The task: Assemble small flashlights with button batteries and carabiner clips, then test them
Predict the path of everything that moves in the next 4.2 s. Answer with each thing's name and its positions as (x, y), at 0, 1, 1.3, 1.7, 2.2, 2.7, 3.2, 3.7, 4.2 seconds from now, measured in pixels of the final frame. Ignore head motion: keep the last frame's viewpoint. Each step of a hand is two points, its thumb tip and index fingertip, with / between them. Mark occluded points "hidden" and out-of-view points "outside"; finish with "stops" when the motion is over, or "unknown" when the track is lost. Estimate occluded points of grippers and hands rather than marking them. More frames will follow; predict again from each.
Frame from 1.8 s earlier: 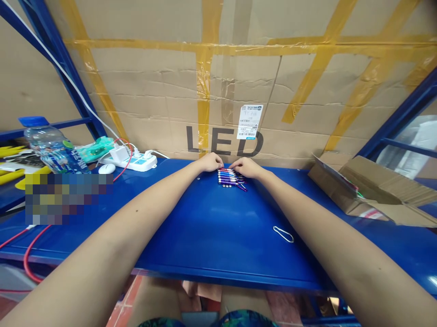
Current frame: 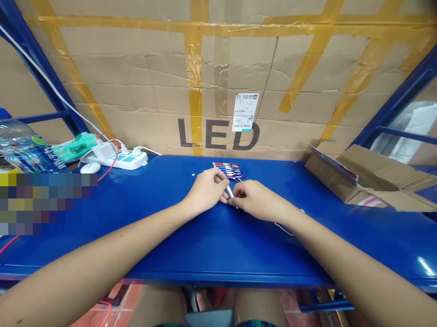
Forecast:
silver mini flashlight: (229, 192) (247, 187) (246, 187) (246, 187) (248, 188) (246, 192) stops
button battery: hidden hidden hidden hidden (232, 193) (232, 196) (246, 193) hidden hidden
left hand: (226, 180)/(228, 181) (223, 184)/(224, 180) (229, 188)/(230, 185) (229, 188)/(230, 186) (232, 194)/(233, 194) (232, 197)/(234, 200) (244, 193)/(244, 195) (240, 192)/(244, 192) (228, 193)/(229, 195)
right hand: (230, 200)/(237, 204) (251, 195)/(244, 193) (251, 195)/(247, 196) (251, 196)/(246, 196) (252, 195)/(245, 194) (251, 195)/(243, 196) (250, 195)/(247, 199) (249, 195)/(245, 197) (249, 196)/(241, 197)

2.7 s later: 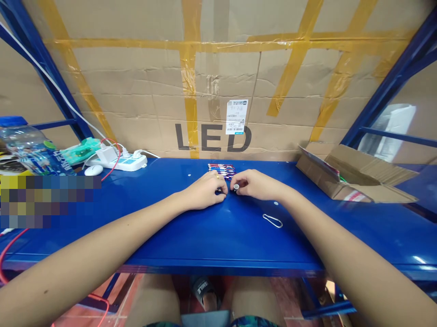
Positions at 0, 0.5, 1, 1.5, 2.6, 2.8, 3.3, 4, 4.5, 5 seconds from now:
silver mini flashlight: (236, 188) (236, 191) (235, 188) (236, 189) (234, 188) (232, 185) (230, 187) (228, 189) (225, 183) (195, 155)
button battery: (224, 193) (235, 188) hidden hidden hidden hidden hidden hidden hidden hidden
button battery: hidden hidden hidden (222, 190) (227, 180) hidden hidden hidden hidden hidden
button battery: (216, 185) (216, 185) (216, 185) (216, 185) (216, 185) (216, 185) (216, 189) (227, 186) hidden hidden
left hand: (223, 194)/(226, 196) (232, 188)/(234, 191) (229, 187)/(233, 188) (220, 190)/(222, 192) (223, 181)/(228, 183) (212, 184)/(214, 185) (213, 190)/(215, 192) (226, 186)/(230, 189) (226, 184)/(225, 182) (194, 145)/(196, 147)
right hand: (240, 191)/(233, 192) (239, 191)/(237, 194) (239, 191)/(235, 193) (239, 192)/(232, 193) (237, 193)/(230, 193) (232, 193)/(229, 193) (230, 193)/(225, 194) (226, 195)/(226, 197) (220, 191)/(222, 195) (208, 186)/(201, 186)

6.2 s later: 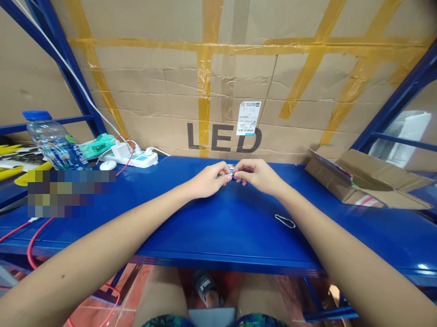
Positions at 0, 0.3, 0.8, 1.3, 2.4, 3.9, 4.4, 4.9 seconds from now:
silver mini flashlight: (229, 175) (230, 177) (229, 182) (234, 180) (232, 179) (223, 172) (226, 177) (228, 189)
silver carabiner clip: (285, 221) (285, 221) (285, 221) (285, 221) (285, 221) (250, 205) (242, 199) (233, 191)
left hand: (232, 175)/(230, 178) (231, 175)/(227, 186) (234, 184)/(233, 185) (234, 181)/(233, 185) (234, 178)/(233, 187) (227, 172)/(230, 172) (227, 177)/(231, 178) (229, 194)/(227, 197)
right hand: (234, 175)/(234, 176) (238, 177)/(235, 184) (239, 183)/(242, 191) (238, 182)/(244, 188) (236, 180)/(243, 187) (253, 193)/(245, 194) (247, 200)/(247, 201) (238, 192)/(239, 195)

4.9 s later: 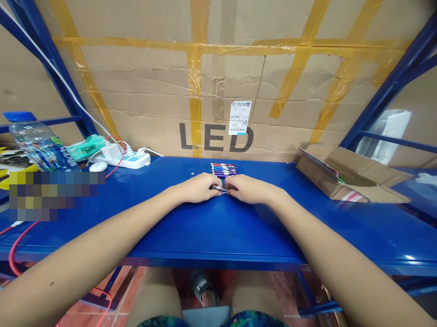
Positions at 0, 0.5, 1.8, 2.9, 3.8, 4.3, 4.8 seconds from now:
silver mini flashlight: (218, 188) (219, 179) (221, 174) (217, 168) (222, 173) stops
silver carabiner clip: (225, 190) (224, 184) (229, 171) (231, 168) hidden hidden hidden
left hand: (220, 193)/(218, 196) (218, 179)/(218, 183) (223, 176)/(220, 177) (213, 169)/(213, 168) (224, 173)/(221, 172) (201, 144)/(219, 158) (202, 148)/(220, 163)
right hand: (229, 191)/(230, 194) (223, 185)/(226, 184) (231, 172)/(236, 172) (237, 170)/(237, 170) (226, 176)/(225, 180) stops

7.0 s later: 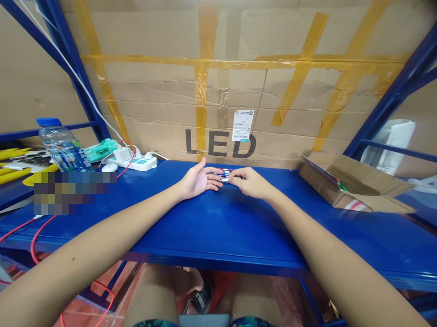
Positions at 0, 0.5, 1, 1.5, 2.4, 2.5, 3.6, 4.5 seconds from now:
left hand: (205, 154)/(224, 173) (206, 155)/(224, 173) (206, 154)/(224, 173) (206, 155)/(224, 173) (221, 171)/(223, 174) (224, 178)/(223, 175) (221, 174)/(217, 174) (219, 175)/(215, 175)
right hand: (229, 179)/(227, 187) (231, 178)/(231, 184) (231, 176)/(234, 185) (231, 177)/(232, 184) (229, 177)/(229, 180) (227, 180)/(227, 181) (242, 175)/(244, 174) (238, 179)/(236, 178)

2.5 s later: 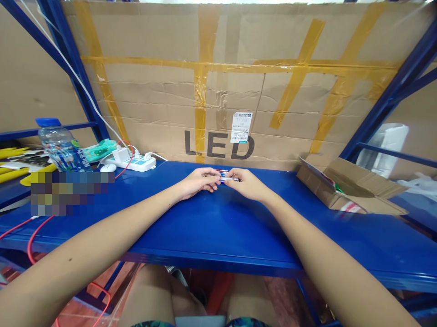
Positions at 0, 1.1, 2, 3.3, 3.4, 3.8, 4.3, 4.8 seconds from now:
silver mini flashlight: (226, 179) (223, 175) (223, 176) (222, 167) stops
silver carabiner clip: (236, 180) (237, 176) (236, 179) (234, 170) stops
left hand: (223, 179)/(221, 177) (219, 175)/(215, 175) (217, 176)/(214, 176) (216, 168)/(213, 168) (217, 164)/(215, 163) (217, 163)/(217, 162) (216, 165)/(220, 168) (215, 162)/(219, 166)
right hand: (225, 181)/(225, 182) (240, 176)/(242, 175) (236, 181)/(234, 180) (235, 169)/(236, 169) (236, 166)/(236, 167) (235, 166)/(232, 165) (236, 169)/(228, 168) (239, 169)/(229, 165)

